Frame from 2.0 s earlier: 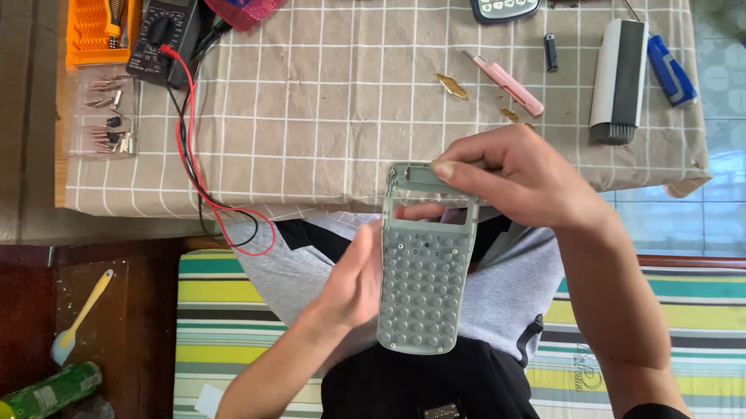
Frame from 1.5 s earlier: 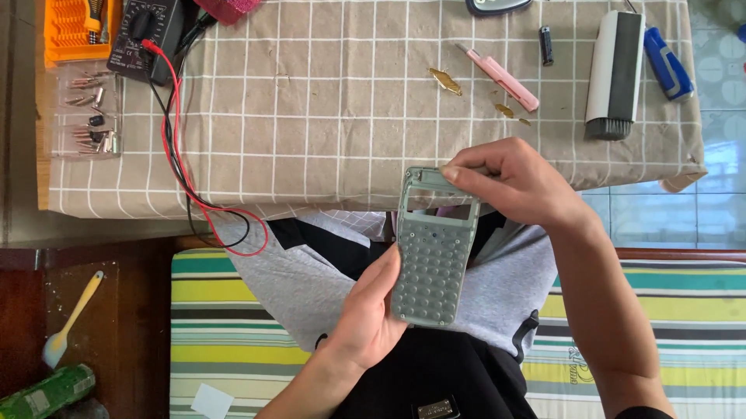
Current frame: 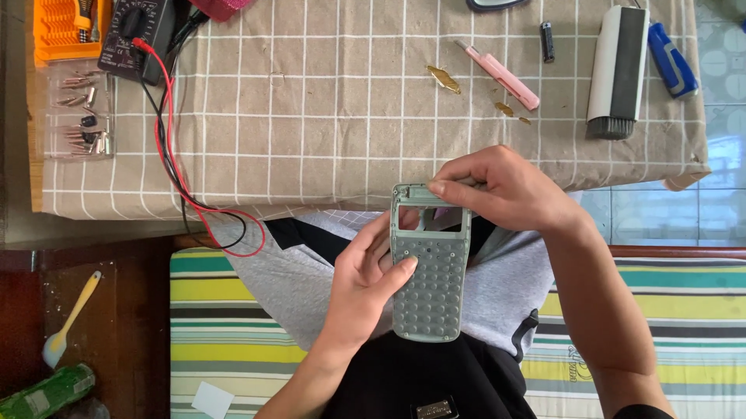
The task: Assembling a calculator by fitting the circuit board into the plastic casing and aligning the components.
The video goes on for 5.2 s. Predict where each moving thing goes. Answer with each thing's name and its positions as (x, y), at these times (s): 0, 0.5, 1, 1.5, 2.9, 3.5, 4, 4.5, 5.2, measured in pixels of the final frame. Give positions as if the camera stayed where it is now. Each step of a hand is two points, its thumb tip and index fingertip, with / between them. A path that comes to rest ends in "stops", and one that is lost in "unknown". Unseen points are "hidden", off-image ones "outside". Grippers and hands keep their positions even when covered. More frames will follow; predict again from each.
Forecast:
gray calculator front casing with keypad membrane: (430, 263) (432, 271) (435, 280) (434, 283) (434, 277) (431, 275) (426, 159) (419, 98) (411, 101)
left hand: (414, 270)/(406, 211) (415, 278)/(408, 219) (407, 271)/(400, 237) (398, 272)/(401, 241) (397, 297)/(399, 230) (396, 286)/(396, 221) (391, 98)/(392, 105) (376, 41)/(381, 48) (372, 52)/(377, 60)
right hand: (440, 190)/(437, 209) (442, 195)/(436, 210) (443, 198)/(430, 221) (440, 199)/(433, 225) (442, 196)/(435, 214) (438, 191)/(435, 213) (440, 67)/(443, 98) outside/(465, 8) (441, 69)/(439, 84)

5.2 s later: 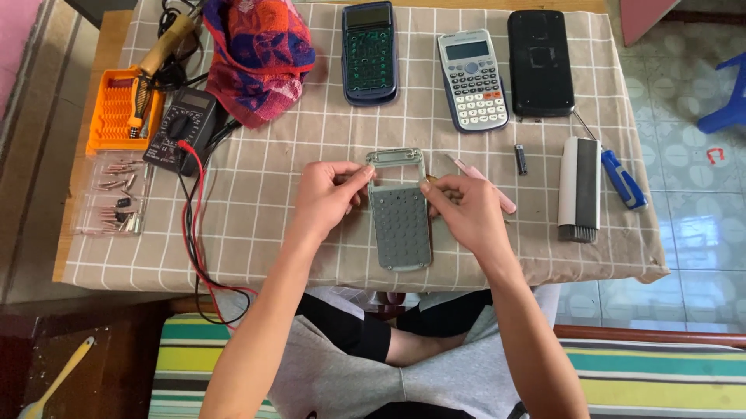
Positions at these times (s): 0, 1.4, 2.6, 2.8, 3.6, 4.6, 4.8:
gray calculator front casing with keypad membrane: (400, 209) (389, 213) (385, 208) (385, 204) (383, 206) (367, 217) (328, 220)
green circuit board with LCD: (369, 49) (369, 49) (369, 49) (369, 49) (362, 45) (410, 106) (408, 192)
left hand: (369, 172)/(372, 176) (363, 188)/(363, 188) (353, 180)/(355, 179) (353, 175)/(356, 177) (353, 176)/(355, 177) (340, 185)/(340, 186) (304, 187)/(305, 188)
right hand: (424, 187)/(423, 197) (418, 200)/(420, 214) (419, 103)/(421, 102) (388, 86)/(384, 66) (379, 71)/(379, 69) (467, 124)/(460, 123) (444, 214)/(435, 215)

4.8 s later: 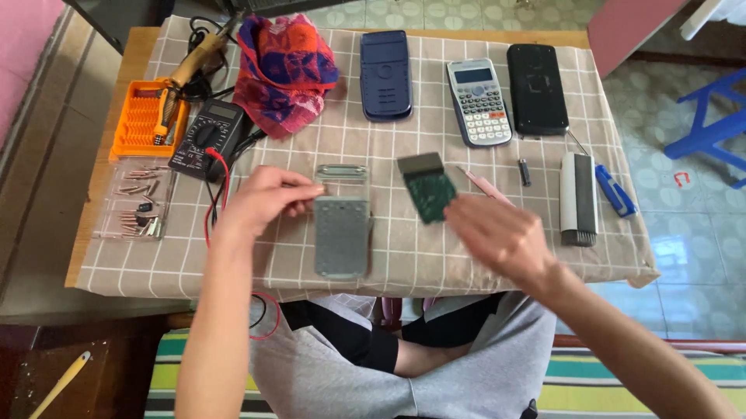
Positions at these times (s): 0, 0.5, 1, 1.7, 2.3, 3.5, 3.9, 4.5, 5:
gray calculator front casing with keypad membrane: (342, 221) (325, 215) (328, 217) (328, 217) (327, 212) (325, 211) (326, 212) (332, 205) (328, 211)
green circuit board with LCD: (428, 186) (440, 214) stops
white and black cleaning brush: (578, 198) (578, 198) (591, 165) (455, 142) (477, 120) (455, 123) (449, 128) (457, 174) (455, 168)
left hand: (320, 189)/(320, 191) (298, 188)/(302, 187) (303, 190)/(306, 188) (303, 189)/(307, 188) (306, 182)/(305, 184) stops
right hand: (456, 211)/(448, 212) (547, 196)/(556, 184) (572, 180)/(599, 148) (433, 158)/(438, 127) (446, 131)/(462, 111) (432, 130)/(447, 117) (429, 138)/(446, 125) (434, 196)/(440, 167) (423, 190)/(432, 154)

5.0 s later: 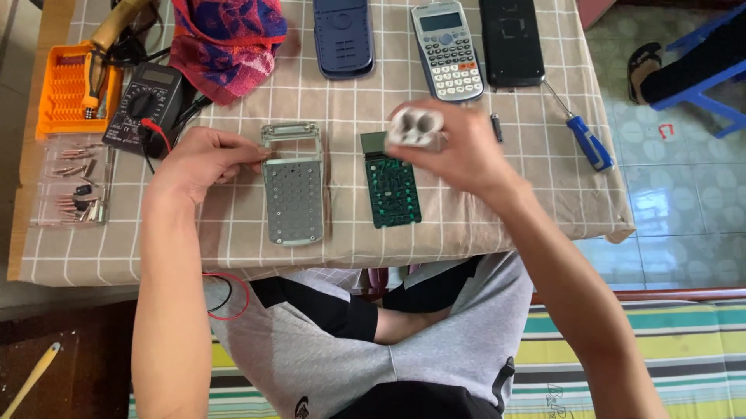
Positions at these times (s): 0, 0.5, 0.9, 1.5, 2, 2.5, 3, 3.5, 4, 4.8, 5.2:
white and black cleaning brush: (414, 130) (400, 154) (402, 182) (421, 192) (436, 166) (453, 156) (450, 227) (428, 98) (431, 106) (432, 127) (437, 117)
right hand: (390, 155)/(397, 114) (379, 176)/(377, 141) (393, 207)/(391, 183) (414, 221)/(407, 194) (421, 198)/(415, 161) (448, 190)/(442, 156) (441, 256)/(423, 220) (405, 117)/(417, 92) (400, 123)/(427, 100) (400, 144)/(426, 117) (406, 137)/(430, 103)

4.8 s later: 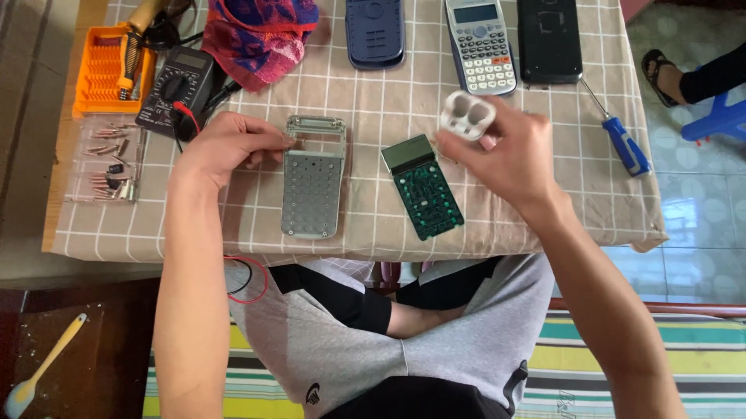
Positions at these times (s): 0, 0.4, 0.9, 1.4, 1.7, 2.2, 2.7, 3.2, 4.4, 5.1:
gray calculator front casing with keypad membrane: (314, 177) (314, 176) (312, 178) (314, 178) (313, 177) (314, 177) (319, 183) (324, 187) stops
green circuit board with LCD: (422, 186) (422, 186) (422, 186) (422, 186) (422, 186) (422, 186) (422, 186) (411, 173) (432, 177) (432, 177)
white and black cleaning brush: (465, 121) (471, 110) (426, 144) (436, 133) (424, 142) (575, 151) (565, 163) (565, 163) (490, 71) (473, 68)
left hand: (286, 142)/(286, 143) (287, 142)/(287, 143) (285, 143)/(286, 144) (285, 143)/(287, 144) (288, 143)/(288, 144) (284, 145)/(289, 146) (290, 148)/(294, 149) (298, 150)/(298, 152) (294, 156)/(299, 157) (291, 155)/(296, 157)
right hand: (430, 136)/(459, 110) (438, 129)/(465, 96) (404, 160)/(413, 124) (408, 148)/(417, 115) (403, 157)/(412, 123) (575, 114)/(590, 133) (425, 227)/(473, 187) (421, 216)/(458, 198) (477, 68)/(500, 40) (455, 66)/(491, 71)

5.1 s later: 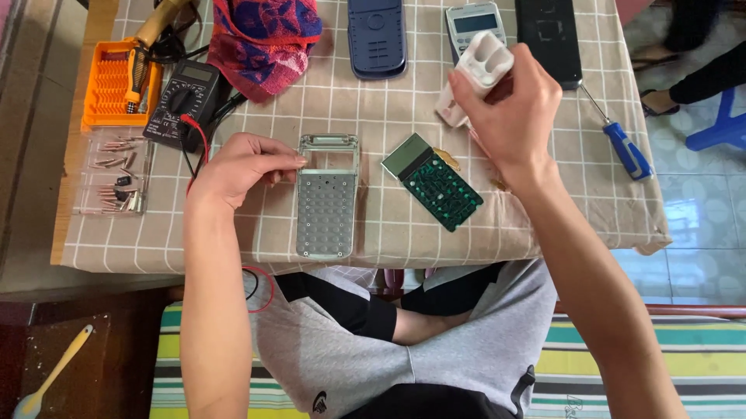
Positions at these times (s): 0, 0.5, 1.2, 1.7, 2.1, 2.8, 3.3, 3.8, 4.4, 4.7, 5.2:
gray calculator front casing with keypad membrane: (326, 197) (326, 196) (326, 196) (327, 193) (335, 193) (362, 199) (386, 192) (396, 190) (399, 186) (398, 187) (405, 181)
green circuit board with LCD: (432, 182) (432, 182) (432, 182) (432, 179) (431, 174) (428, 132) (416, 190) (402, 186) stops
white and black cleaning brush: (473, 77) (442, 115) (580, 168) (560, 173) stops
left hand: (295, 163)/(300, 164) (300, 160)/(300, 161) (295, 164)/(299, 161) (294, 160)/(300, 161) (306, 159)/(305, 159) (327, 166)/(330, 171) (351, 161)/(354, 164) (362, 156)/(363, 162) (361, 154)/(364, 157) (362, 154)/(363, 157) (365, 152)/(369, 155)
right hand: (455, 75)/(489, 79) (406, 117)/(448, 109) (589, 127)/(605, 159) (441, 229)/(494, 203) (447, 220)/(486, 202) (486, 148)/(481, 136) (449, 209)/(445, 209) (449, 229)/(423, 216) (456, 248)/(423, 220) (453, 230)/(423, 216) (457, 215)/(427, 217)

